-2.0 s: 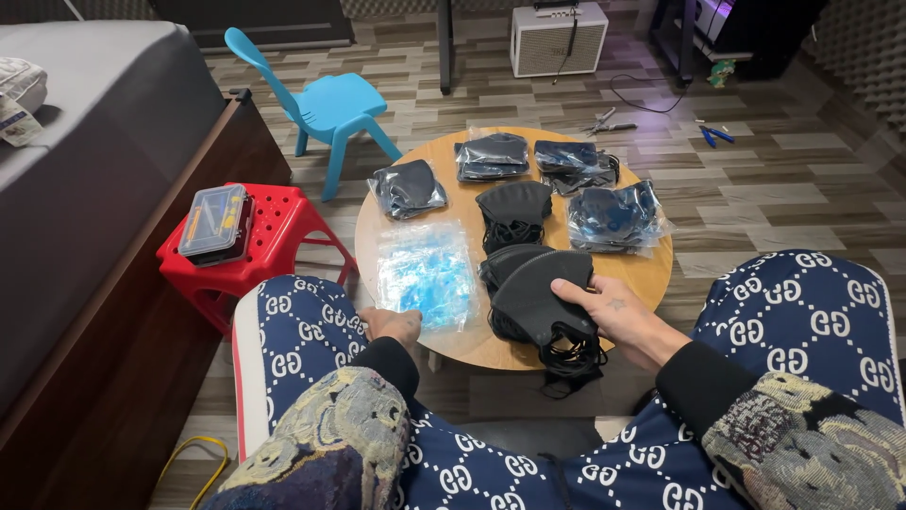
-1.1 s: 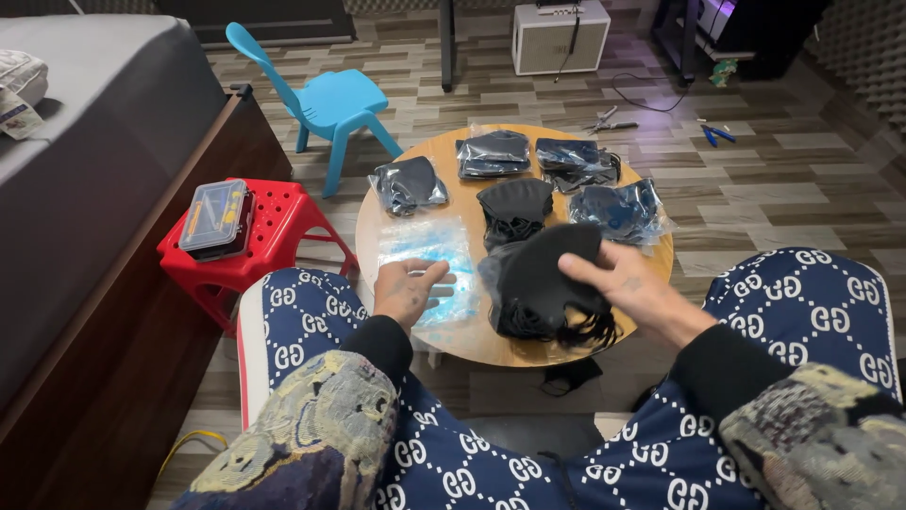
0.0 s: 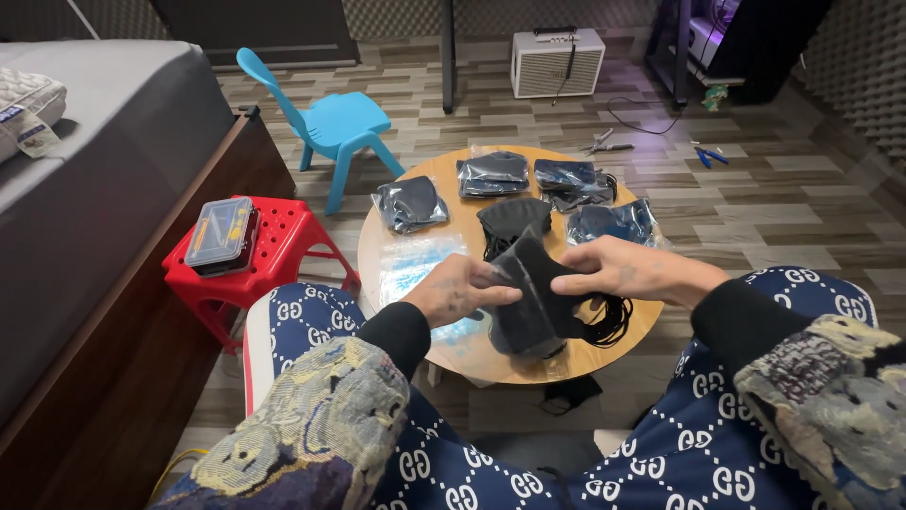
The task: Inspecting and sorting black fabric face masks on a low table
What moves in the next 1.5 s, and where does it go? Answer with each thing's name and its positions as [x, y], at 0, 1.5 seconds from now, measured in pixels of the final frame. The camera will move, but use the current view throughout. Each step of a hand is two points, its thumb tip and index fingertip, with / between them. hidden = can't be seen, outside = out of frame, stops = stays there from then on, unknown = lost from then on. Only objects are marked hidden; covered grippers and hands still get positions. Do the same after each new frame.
small bunch of black fabric masks: [538, 290] [514, 287]
left hand: [519, 297]/[511, 290] [507, 270]/[491, 276]
right hand: [553, 289]/[555, 285] [555, 270]/[553, 284]

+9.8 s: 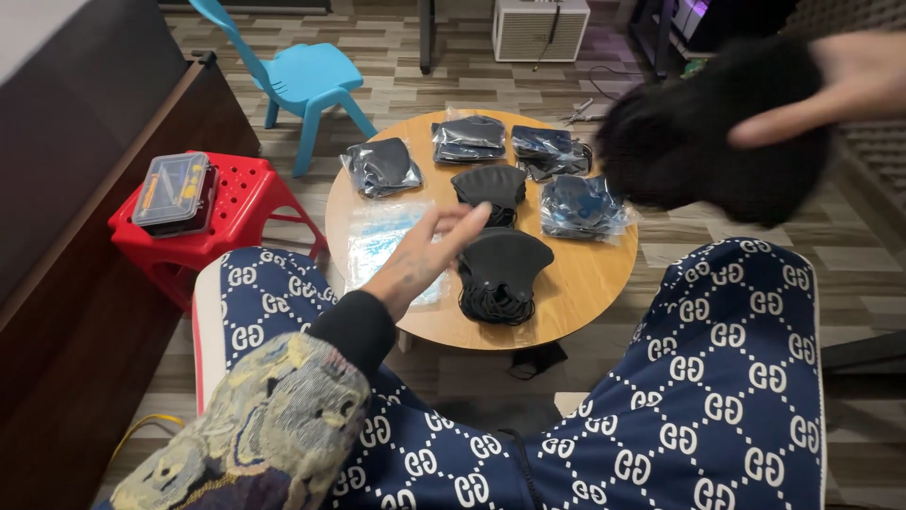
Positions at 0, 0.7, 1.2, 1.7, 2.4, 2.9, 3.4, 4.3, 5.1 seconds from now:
thick stack of black fabric masks: [715, 130] [496, 269] [487, 268] [529, 295] [590, 259] [575, 250] [580, 241] [587, 263] [587, 263]
left hand: [482, 216]/[467, 216] [515, 212]/[507, 235] [508, 198]/[508, 241] [549, 255]/[517, 279] [551, 277]/[516, 277] [503, 293]/[488, 294] [498, 289]/[492, 280] [500, 267]/[494, 236] [468, 286]/[471, 288]
right hand: [718, 162]/[717, 123] [534, 171]/[534, 184] [581, 142]/[554, 202] [559, 273]/[572, 297] [627, 240]/[617, 242] [623, 232]/[616, 241] [619, 232]/[617, 226] [613, 216]/[613, 197] [633, 252]/[658, 230]

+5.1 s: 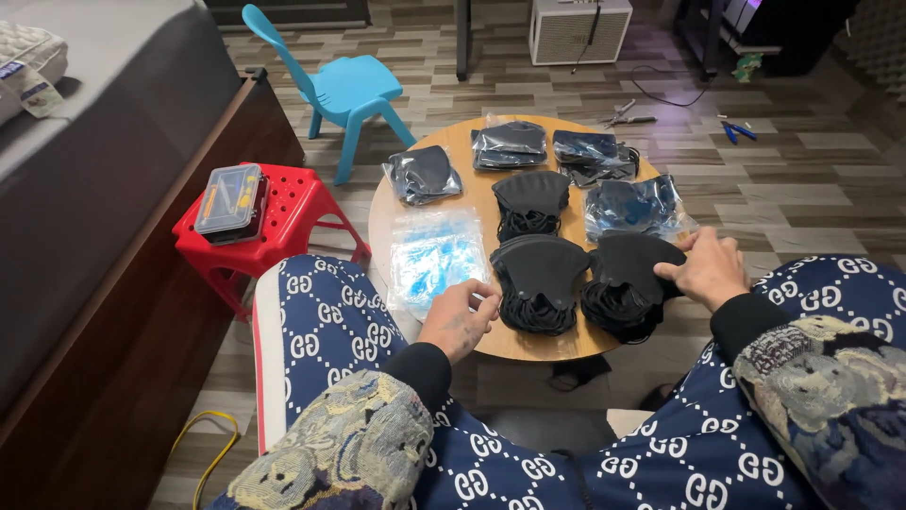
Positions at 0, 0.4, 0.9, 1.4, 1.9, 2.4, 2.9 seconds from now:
single black fabric mask: hidden [639, 259] [648, 246] [536, 315] [502, 308] stops
left hand: [493, 300]/[495, 303] [492, 303]/[494, 305] [500, 300]/[503, 302] [540, 281]/[524, 290] [497, 288]/[481, 297] [504, 289]/[489, 296] [497, 280]/[492, 289]
right hand: [661, 269]/[688, 248] [676, 259]/[691, 249] [693, 236]/[689, 231] [572, 295]/[563, 294] [658, 262]/[689, 243] [665, 264]/[692, 249] [664, 243]/[661, 234]

